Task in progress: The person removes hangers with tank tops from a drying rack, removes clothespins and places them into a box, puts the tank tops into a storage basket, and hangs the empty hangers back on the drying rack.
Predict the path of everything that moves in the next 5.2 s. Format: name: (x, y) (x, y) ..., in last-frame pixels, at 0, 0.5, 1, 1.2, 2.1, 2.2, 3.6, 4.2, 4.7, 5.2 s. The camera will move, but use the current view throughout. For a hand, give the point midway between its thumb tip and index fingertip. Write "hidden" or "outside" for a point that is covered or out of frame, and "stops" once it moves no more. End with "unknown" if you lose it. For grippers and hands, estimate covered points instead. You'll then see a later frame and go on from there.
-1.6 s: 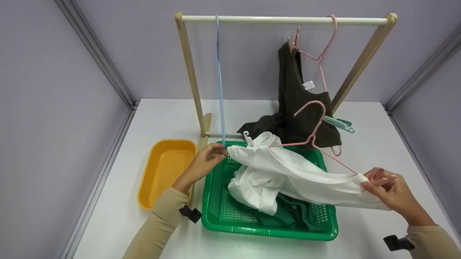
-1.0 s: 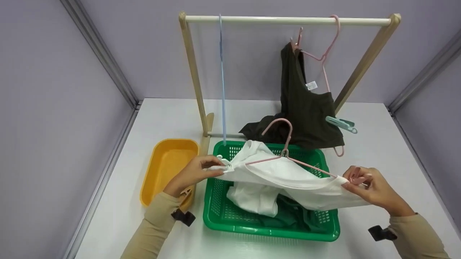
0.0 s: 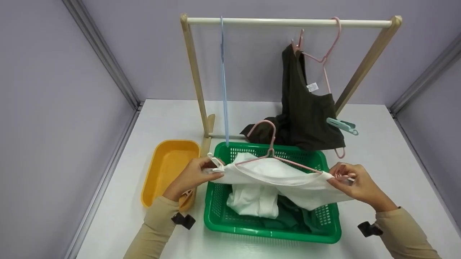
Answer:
white clothespin: (216, 163) (218, 157) (218, 158) (218, 158) (222, 161) (221, 159) (201, 147) (192, 147) (185, 155) (183, 166)
left hand: (224, 168) (223, 160) (222, 160) (221, 160) (224, 161) (223, 160) (205, 148) (197, 147) (192, 156) (190, 167)

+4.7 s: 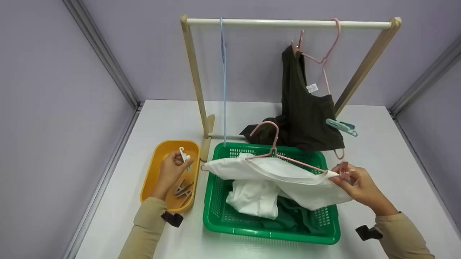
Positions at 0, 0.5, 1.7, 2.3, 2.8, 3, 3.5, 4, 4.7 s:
white clothespin: (184, 155) (183, 166) (177, 177) hidden hidden hidden (177, 179) stops
left hand: (191, 156) (189, 167) (179, 182) (195, 164) (203, 162) (208, 160) (225, 165) (226, 168) (225, 164)
right hand: (331, 178) (331, 177) (332, 179) (332, 178) (332, 179) (331, 178) (329, 177) (330, 177) (339, 173)

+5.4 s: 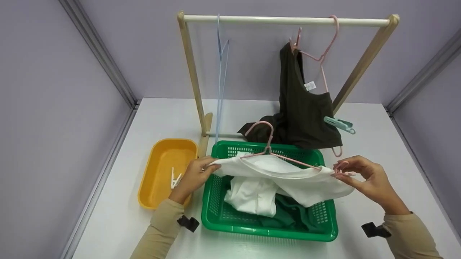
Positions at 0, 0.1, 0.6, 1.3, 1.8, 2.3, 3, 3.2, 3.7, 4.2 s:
pink clothespin: (342, 170) (342, 170) (343, 171) (345, 168) (347, 166) (327, 165) (309, 170) (305, 170) (288, 175) (268, 184)
right hand: (338, 170) (338, 170) (338, 172) (339, 169) (339, 167) (326, 165) (308, 170) (304, 170) (287, 175) (268, 181)

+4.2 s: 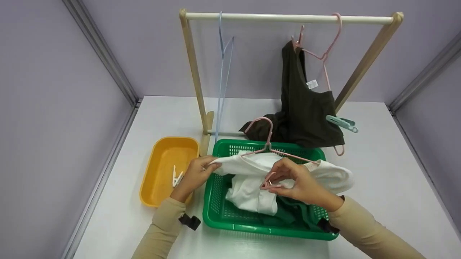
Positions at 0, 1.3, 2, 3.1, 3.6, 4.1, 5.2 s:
white tank top: (267, 173) (276, 175) stops
pink clothespin: (269, 182) (217, 195) (200, 195) hidden hidden (156, 196) (156, 196)
right hand: (270, 179) (217, 190) (199, 192) (187, 176) (184, 179) (186, 178) (194, 183)

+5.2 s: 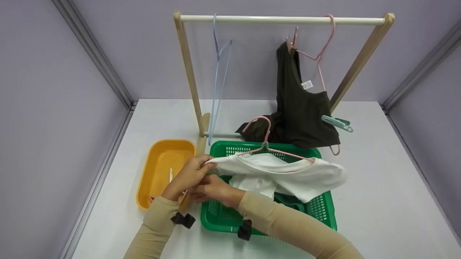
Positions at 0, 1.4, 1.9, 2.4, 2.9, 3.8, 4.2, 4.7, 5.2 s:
right hand: (192, 186) (250, 183) (268, 174) (277, 160) (271, 147) (279, 150) (282, 150) (286, 150) (287, 150)

